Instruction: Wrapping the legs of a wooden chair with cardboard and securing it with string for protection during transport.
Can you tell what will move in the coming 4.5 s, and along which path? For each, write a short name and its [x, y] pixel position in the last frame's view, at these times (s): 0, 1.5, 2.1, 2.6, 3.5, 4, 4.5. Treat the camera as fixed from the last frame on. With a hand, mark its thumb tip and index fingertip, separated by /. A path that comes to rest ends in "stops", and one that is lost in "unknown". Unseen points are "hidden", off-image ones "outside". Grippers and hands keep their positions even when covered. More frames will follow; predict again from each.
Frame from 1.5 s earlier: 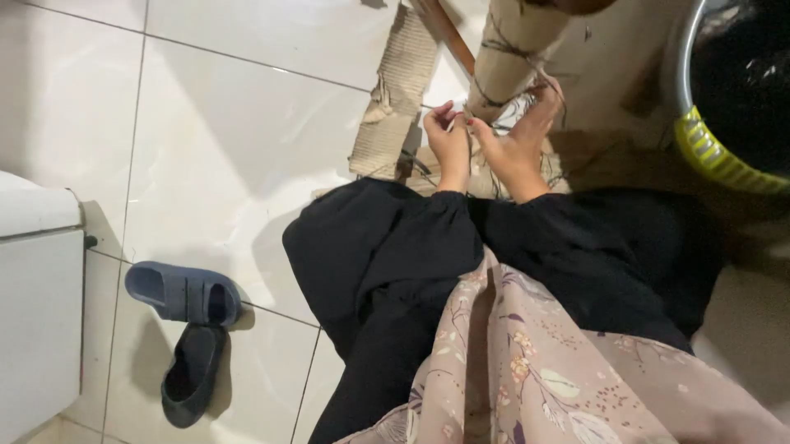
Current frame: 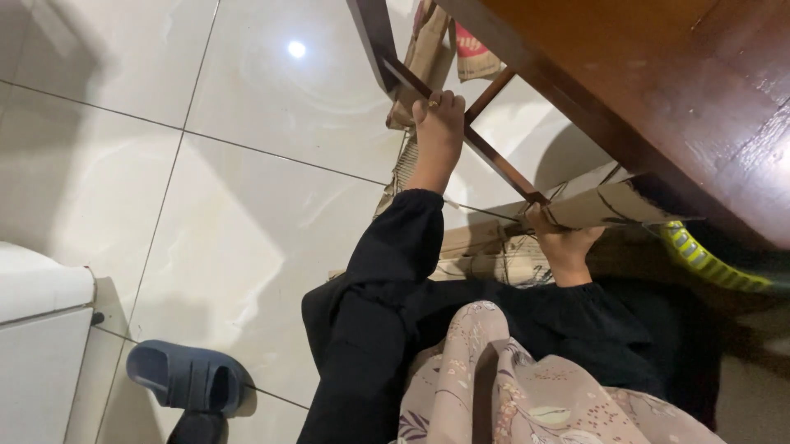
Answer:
wooden chair: [568, 86] [484, 104] [454, 150] [336, 239] stops
corrugated cardboard strip: hidden hidden hidden [446, 292] [427, 290] [469, 265] [461, 232]
left hand: [448, 110]/[456, 113] [424, 188]/[426, 185] [430, 238]/[429, 208] [416, 282]/[425, 290] [412, 254]/[413, 255] [382, 220]/[400, 215] [378, 192]/[392, 192]
right hand: [533, 211]/[585, 191] [548, 224]/[615, 189] [557, 189]/[640, 171] [470, 270]/[476, 263] [454, 266]/[449, 263] [523, 245]/[504, 228] [456, 235]/[454, 221]

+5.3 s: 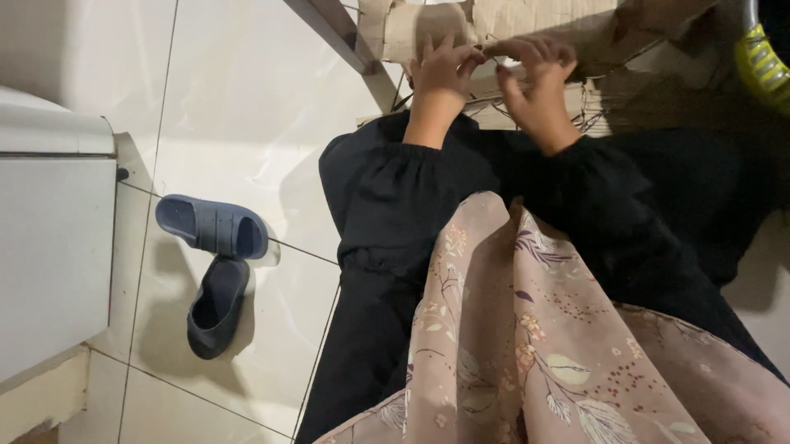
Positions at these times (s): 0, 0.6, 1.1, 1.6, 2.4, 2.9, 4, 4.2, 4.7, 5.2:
corrugated cardboard strip: [494, 27] [495, 44] [495, 44] [495, 44] [495, 44] [495, 44] [489, 33] stops
piece of black string: hidden [577, 101] [566, 135] [571, 131] [498, 116] [497, 76] [458, 66] [461, 71] stops
left hand: [478, 55]/[486, 62] [538, 126]/[543, 122] [534, 177]/[542, 170] [525, 190]/[524, 186] [505, 137]/[483, 150] [499, 68]/[502, 72] [468, 16]/[457, 32] [471, 20]/[458, 39] [462, 63]/[462, 36] [477, 59]/[455, 47]
right hand: [500, 65]/[488, 53] [638, 82]/[621, 98] [586, 114]/[596, 122] [585, 84]/[590, 81] [502, 103]/[502, 106] [497, 111]/[499, 111] [461, 98]/[458, 92] [468, 101]/[466, 95] [482, 96]/[474, 94] [467, 90]/[481, 60]

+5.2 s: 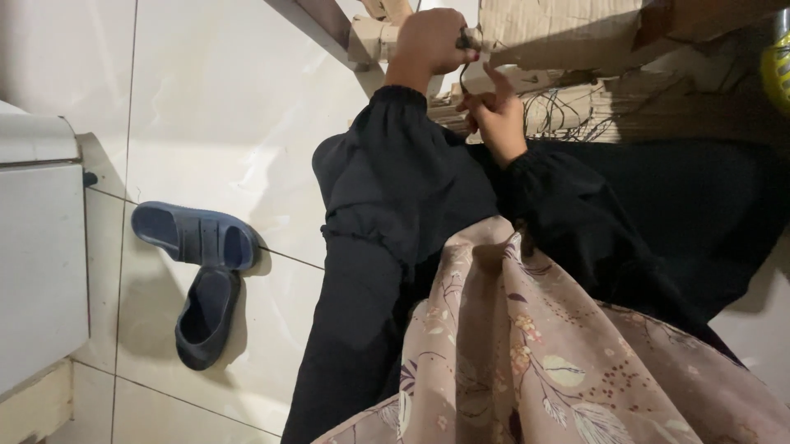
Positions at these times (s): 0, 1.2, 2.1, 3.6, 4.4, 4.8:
piece of black string: [464, 68] [467, 67] [463, 71] [472, 48] [461, 43] [465, 42]
left hand: [477, 56]/[454, 42] [448, 49]/[458, 25] [462, 51]/[464, 41] [472, 52]/[465, 50] [461, 39]/outside [462, 44]/[461, 34]
right hand: [469, 96]/[484, 62] [464, 97]/[465, 98] [460, 101]/[458, 105] [479, 32]/[481, 38] [469, 34]/[464, 35] [466, 36]/[464, 37]

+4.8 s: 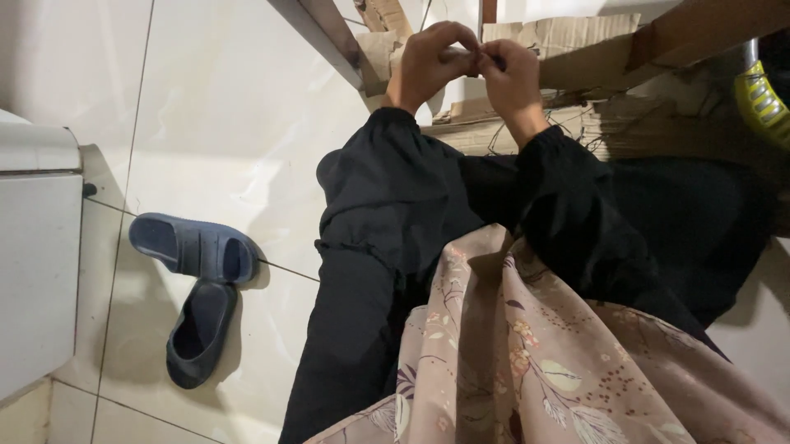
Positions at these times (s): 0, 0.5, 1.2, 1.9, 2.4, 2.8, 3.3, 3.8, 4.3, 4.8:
piece of black string: [479, 59] [472, 59] [472, 57] [479, 47] [474, 42] [467, 52] [468, 51] [473, 59] [483, 60] [483, 60]
left hand: [478, 60]/[477, 51] [454, 36]/[460, 39] [476, 43]/[468, 50] [481, 58]/[478, 61] [466, 50]/[469, 56] [464, 55]/[460, 17] [466, 59]/[461, 15] [458, 43]/[455, 17] [556, 157]/[574, 146] [614, 160]/[621, 158]
right hand: [478, 54]/[476, 55] [480, 77]/[480, 88] [471, 100]/[472, 83] [486, 32]/[484, 22] [474, 48]/[476, 49] [468, 53]/[473, 56] [467, 56]/[466, 53] [485, 83]/[481, 88] [718, 134]/[708, 128] [749, 115]/[751, 108]

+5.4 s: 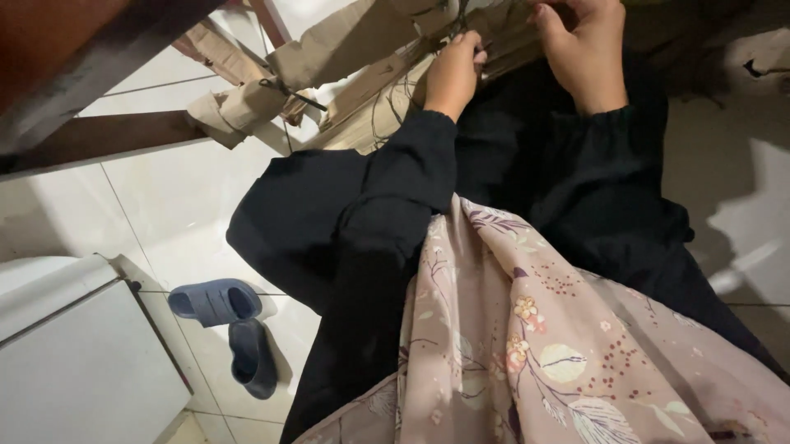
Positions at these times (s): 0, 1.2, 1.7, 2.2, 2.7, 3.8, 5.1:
corrugated cardboard strip: [321, 55] [321, 55] [321, 55] [306, 51] [300, 52] hidden [281, 58]
piece of black string: [472, 39] [379, 93] [373, 87] [376, 51] [388, 56] [379, 49] [374, 40]
left hand: [478, 54]/[480, 57] [373, 92]/[381, 73] [356, 69]/[362, 57] [368, 2]/outside [381, 10]/[376, 14] unknown
right hand: [541, 2]/[531, 6] [400, 111]/[399, 94] [388, 109]/[389, 122] [384, 74]/[385, 94] [401, 80]/[400, 97] [373, 73]/[370, 80] [372, 56]/[375, 58]

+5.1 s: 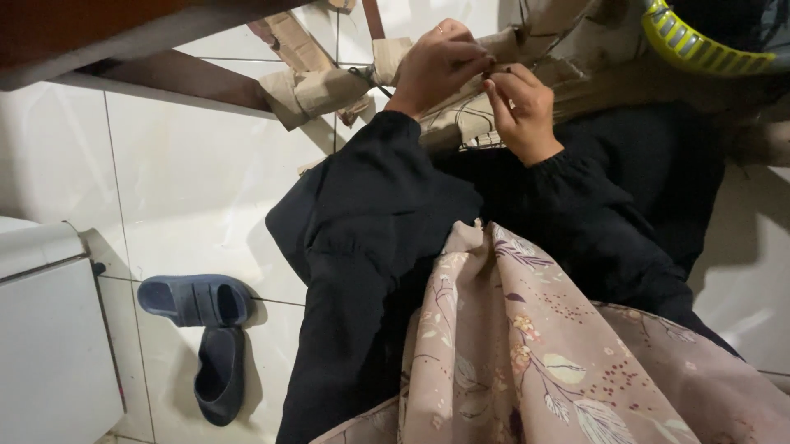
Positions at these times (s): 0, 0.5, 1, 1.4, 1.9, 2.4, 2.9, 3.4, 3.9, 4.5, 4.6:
piece of black string: [489, 69] [485, 53] [476, 49] [497, 73] [478, 53] [489, 58] [482, 57] [485, 48] [474, 45] [475, 53] [473, 52]
left hand: [492, 61]/[482, 64] [487, 65]/[481, 60] [478, 51]/[469, 56] [503, 74]/[501, 63] [473, 54]/[478, 42] [483, 45]/[482, 46] [485, 59]/[482, 58] [482, 56]/[470, 62] [475, 43]/[472, 36] [471, 53]/[469, 48] [473, 52]/[471, 39]
right hand: [488, 82]/[487, 85] [493, 55]/[486, 56] [480, 76]/[484, 62] [489, 77]/[494, 91] [491, 61]/[479, 52] [498, 68]/[500, 74] [478, 65]/[482, 63] [491, 65]/[503, 70] [474, 64]/[473, 57] [480, 63]/[477, 62] [472, 65]/[469, 69]

